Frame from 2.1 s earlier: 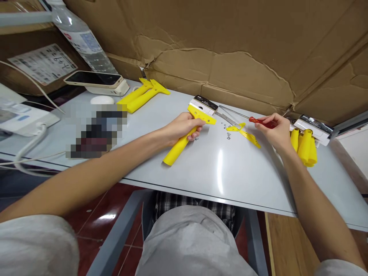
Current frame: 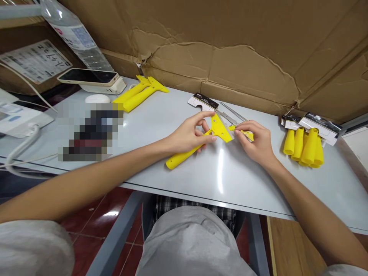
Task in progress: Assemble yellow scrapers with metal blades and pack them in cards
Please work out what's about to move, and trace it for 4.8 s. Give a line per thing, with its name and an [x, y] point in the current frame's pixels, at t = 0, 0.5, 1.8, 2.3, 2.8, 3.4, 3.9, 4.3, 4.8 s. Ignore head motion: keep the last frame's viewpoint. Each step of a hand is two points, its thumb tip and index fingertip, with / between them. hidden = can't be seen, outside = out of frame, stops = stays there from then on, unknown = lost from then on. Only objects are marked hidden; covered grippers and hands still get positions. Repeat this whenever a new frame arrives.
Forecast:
yellow scraper with metal blade: [200, 143] [201, 144] [203, 144] [198, 127] [210, 129] [211, 131] [202, 133] [201, 146] [200, 151]
left hand: [218, 139]/[217, 115] [215, 146]/[223, 129] [217, 146]/[221, 130] [203, 129]/[205, 123] [204, 132]/[217, 131] [208, 135]/[217, 134] [217, 130]/[216, 120] [217, 137]/[220, 131] [221, 142]/[219, 138]
right hand: [235, 131]/[234, 133] [222, 145]/[221, 144] [223, 147]/[226, 135] [238, 135]/[236, 134] [234, 139]/[228, 137] [234, 138]/[228, 137] [234, 139]/[231, 139] [235, 142]/[234, 143] [234, 138]/[227, 136]

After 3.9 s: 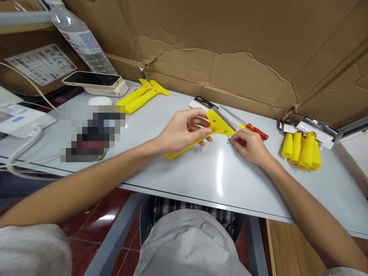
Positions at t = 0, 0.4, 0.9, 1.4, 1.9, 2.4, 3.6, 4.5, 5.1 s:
yellow scraper with metal blade: [202, 136] [202, 149] [201, 153] [200, 157] [201, 160] [201, 160] [200, 147] [198, 148] [196, 148]
red-handled screwdriver: [246, 124] [246, 124] [246, 124] [246, 124] [246, 124] [246, 124] [246, 125] [260, 121] [259, 125]
left hand: [217, 132]/[216, 123] [217, 140]/[220, 134] [221, 145]/[219, 141] [223, 150]/[220, 147] [223, 151]/[218, 150] [223, 152]/[219, 151] [214, 135]/[216, 133] [214, 135]/[213, 133] [213, 133]/[213, 132]
right hand: [234, 142]/[231, 142] [234, 145]/[234, 146] [234, 141]/[227, 139] [225, 142]/[224, 142] [220, 145]/[218, 144] [221, 144]/[220, 144] [251, 132]/[253, 127] [276, 121]/[291, 111] [275, 122]/[289, 112]

